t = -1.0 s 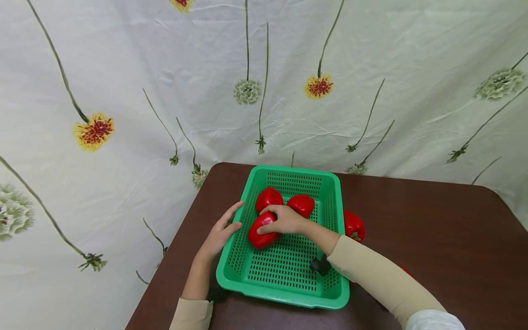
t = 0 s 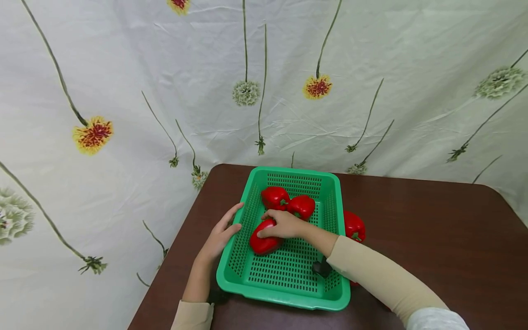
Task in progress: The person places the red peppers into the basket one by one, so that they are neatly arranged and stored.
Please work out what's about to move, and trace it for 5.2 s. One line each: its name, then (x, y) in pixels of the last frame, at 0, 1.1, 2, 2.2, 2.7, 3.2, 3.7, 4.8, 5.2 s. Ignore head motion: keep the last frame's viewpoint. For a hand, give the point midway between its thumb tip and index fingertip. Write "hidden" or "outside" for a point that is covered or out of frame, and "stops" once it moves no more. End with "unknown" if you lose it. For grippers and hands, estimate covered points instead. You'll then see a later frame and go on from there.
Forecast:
right hand: (250, 226) (265, 197) (307, 206) (317, 211) (346, 222) (372, 234) (384, 249) (383, 266) (382, 266)

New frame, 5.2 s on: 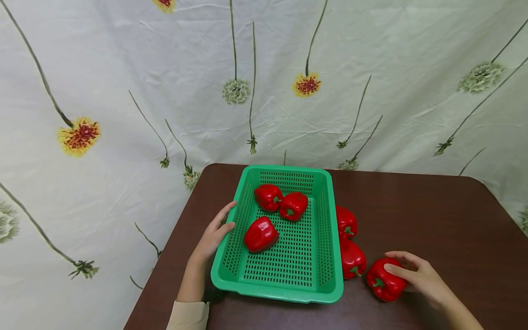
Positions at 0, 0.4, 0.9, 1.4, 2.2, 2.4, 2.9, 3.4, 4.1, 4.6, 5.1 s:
red bell pepper: (386, 280) (385, 283) (386, 285) (387, 278) (374, 248) (366, 242) (344, 232) (325, 228) (305, 226) (297, 227) (293, 229)
right hand: (373, 259) (375, 261) (379, 261) (382, 254) (367, 226) (359, 219) (338, 210) (318, 207) (297, 204) (288, 207) (281, 212)

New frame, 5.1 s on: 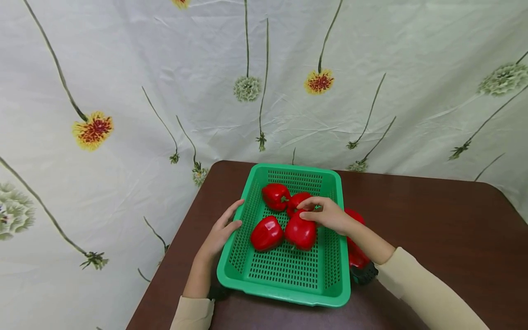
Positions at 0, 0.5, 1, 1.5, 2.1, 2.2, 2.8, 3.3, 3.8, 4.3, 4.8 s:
right hand: (289, 211) (285, 215) (282, 219) (283, 218) (284, 218) (283, 217) (289, 209) (317, 200) (339, 204) (341, 209) (337, 213)

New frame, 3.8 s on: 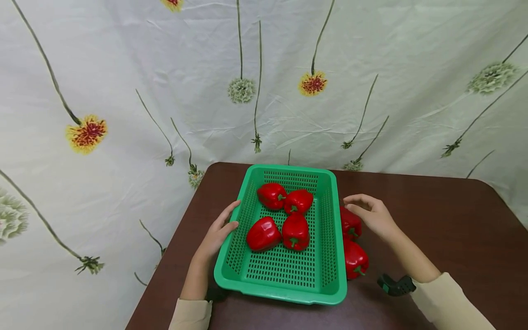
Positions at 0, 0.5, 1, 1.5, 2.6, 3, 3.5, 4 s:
red bell pepper: (351, 225) (351, 225) (351, 220) (351, 220) (356, 215) (360, 210) (357, 207) (339, 215)
right hand: (335, 203) (337, 208) (333, 212) (332, 214) (344, 206) (350, 201) (346, 198) (330, 206)

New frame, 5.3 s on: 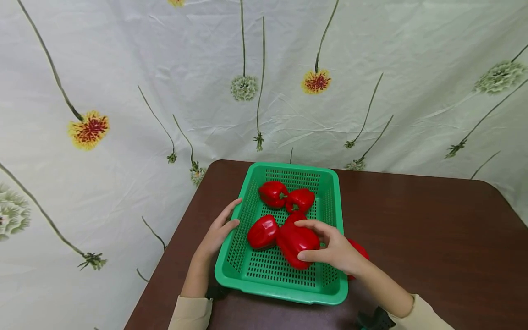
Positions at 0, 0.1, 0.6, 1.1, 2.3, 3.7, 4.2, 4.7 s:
red bell pepper: (298, 246) (295, 248) (283, 258) (281, 262) (281, 266) stops
right hand: (286, 236) (283, 239) (268, 250) (264, 256) (264, 260) (298, 237) (330, 233) (345, 235)

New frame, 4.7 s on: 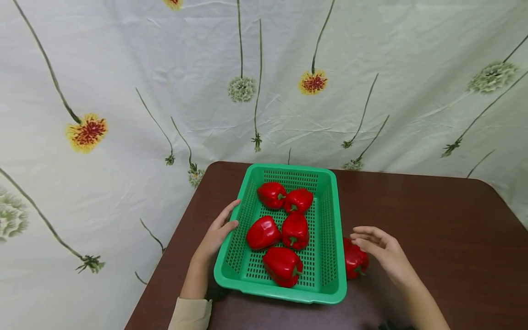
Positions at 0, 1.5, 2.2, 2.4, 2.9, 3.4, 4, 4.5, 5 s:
red bell pepper: (355, 259) (354, 253) (357, 249) (360, 247) (368, 242) (363, 234) (340, 236) (317, 240) (306, 240)
right hand: (343, 234) (332, 248) (339, 244) (342, 241) (353, 234) (351, 225) (328, 229) (303, 234) (290, 238)

